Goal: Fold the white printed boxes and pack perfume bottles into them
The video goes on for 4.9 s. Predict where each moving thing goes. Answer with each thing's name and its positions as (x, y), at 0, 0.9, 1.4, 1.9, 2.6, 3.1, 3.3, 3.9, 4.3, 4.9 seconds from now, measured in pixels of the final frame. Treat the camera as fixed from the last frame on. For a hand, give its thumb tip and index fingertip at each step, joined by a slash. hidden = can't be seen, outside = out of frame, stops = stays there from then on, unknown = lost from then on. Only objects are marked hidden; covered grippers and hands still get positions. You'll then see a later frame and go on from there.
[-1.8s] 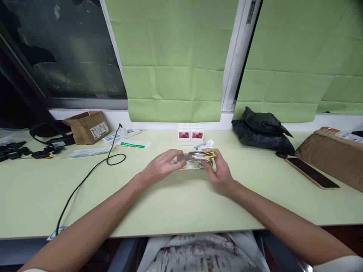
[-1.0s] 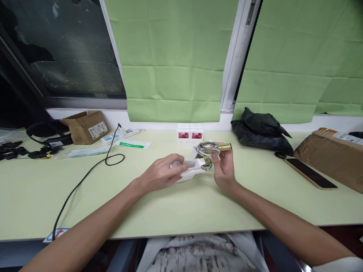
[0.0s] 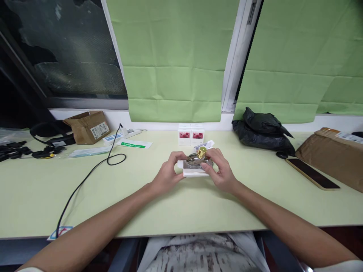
right hand: (204, 164)/(199, 156) (203, 163)/(195, 158) (205, 166)/(201, 151) (202, 170)/(193, 157) (203, 170)/(193, 158) (197, 173)/(193, 162) (198, 171)/(193, 162) (199, 172)/(193, 163) (201, 172)/(197, 158) (203, 167)/(199, 160)

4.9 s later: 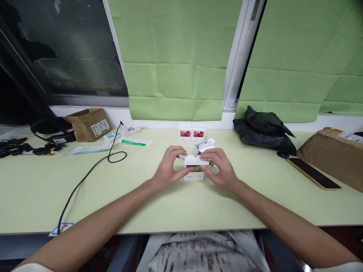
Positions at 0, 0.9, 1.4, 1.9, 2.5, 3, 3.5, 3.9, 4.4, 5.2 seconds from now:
left hand: (191, 168)/(187, 156) (189, 166)/(181, 155) (190, 165)/(180, 159) (193, 169)/(189, 161) (192, 169)/(189, 160) (192, 168)/(189, 160) (185, 161)/(188, 159) (185, 159)/(188, 158) (191, 164)/(189, 153) (190, 164)/(191, 159)
right hand: (204, 166)/(201, 159) (203, 166)/(198, 163) (203, 165)/(199, 162) (202, 165)/(199, 162) (202, 164)/(210, 150) (200, 170)/(205, 156) (210, 159)/(206, 155) (208, 158)/(203, 157) (207, 158)/(203, 158) (201, 164)/(200, 159)

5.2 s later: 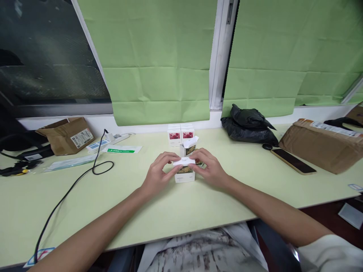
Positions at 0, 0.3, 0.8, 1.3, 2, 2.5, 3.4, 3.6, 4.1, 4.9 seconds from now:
white box with olive-brown picture: (185, 171) (186, 170) (184, 170) (156, 148) (164, 147) (171, 141) stops
white box with olive-brown picture: (189, 148) (189, 148) (189, 148) (189, 148) (189, 148) (189, 148) (186, 152) (183, 152) (180, 158) (179, 155)
glass perfume bottle with gold cap: (196, 162) (196, 162) (196, 162) (196, 162) (196, 162) (196, 162) (196, 162) (196, 160) (195, 160) (200, 150)
left hand: (180, 167)/(180, 161) (183, 173)/(180, 161) (181, 172)/(180, 159) (157, 149)/(150, 140) (163, 152)/(156, 139) (166, 154)/(163, 146) (169, 154)/(170, 149) (177, 160)/(175, 147) (172, 159)/(177, 154) (164, 159)/(175, 156)
right hand: (191, 166)/(190, 161) (190, 168)/(189, 161) (190, 168)/(188, 158) (200, 152)/(201, 145) (207, 144)/(205, 147) (205, 145)/(203, 148) (203, 147)/(196, 151) (202, 148)/(195, 153) (196, 155)/(193, 154) (201, 151)/(202, 148)

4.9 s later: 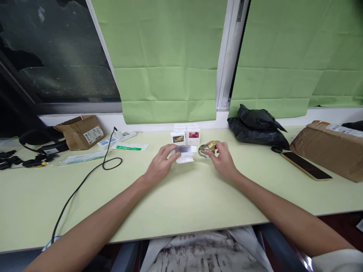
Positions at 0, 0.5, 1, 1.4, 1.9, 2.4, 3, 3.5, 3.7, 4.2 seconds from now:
white box with olive-brown picture: (185, 154) (187, 158) (187, 161) (187, 162) (188, 162) (188, 161) (194, 164) (196, 164) (196, 164) (194, 168)
glass perfume bottle with gold cap: (206, 150) (208, 152) (212, 149) (211, 149) (212, 148) (213, 148) (210, 152) (199, 156) (199, 153) (196, 153)
left hand: (169, 158)/(181, 155) (172, 161)/(183, 159) (173, 162)/(182, 161) (173, 164)/(181, 162) (174, 164)/(181, 163) (176, 164)/(183, 162) (180, 166)/(189, 163) (183, 167)/(188, 161) (186, 166)/(183, 151) (194, 171)/(194, 162)
right hand: (206, 151)/(208, 148) (207, 157)/(210, 148) (212, 152)/(216, 145) (212, 151)/(216, 144) (212, 150)/(216, 144) (213, 150)/(217, 144) (211, 156)/(215, 147) (201, 159)/(202, 152) (201, 157)/(201, 150) (200, 157)/(198, 149)

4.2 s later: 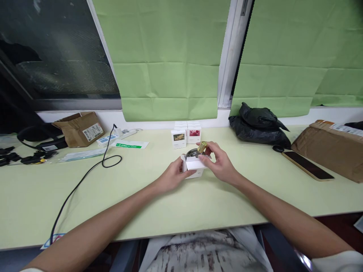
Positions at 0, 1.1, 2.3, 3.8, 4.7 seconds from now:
glass perfume bottle with gold cap: (197, 152) (194, 152) (193, 155) (197, 161) (199, 159)
left hand: (195, 170)/(195, 160) (196, 170)/(196, 160) (195, 171)/(194, 162) (188, 175)/(192, 155) (193, 177)/(190, 156)
right hand: (201, 156)/(199, 147) (199, 149)/(194, 144) (198, 157)/(189, 154) (195, 164)/(196, 164) (197, 162)/(195, 161)

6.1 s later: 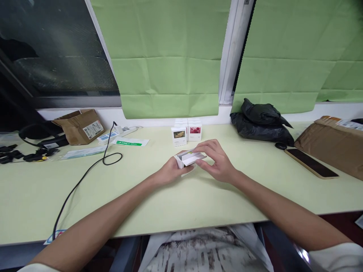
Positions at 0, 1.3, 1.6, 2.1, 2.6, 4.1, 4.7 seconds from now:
left hand: (195, 166)/(196, 154) (183, 159)/(182, 153) (182, 158)/(181, 155) (182, 156)/(172, 148) (181, 156)/(181, 153) (185, 160)/(178, 160) (190, 168)/(180, 159)
right hand: (197, 161)/(194, 154) (200, 158)/(193, 153) (200, 157)/(193, 152) (201, 155)/(193, 152) (200, 156)/(193, 152) (203, 152)/(197, 145) (202, 153)/(196, 155)

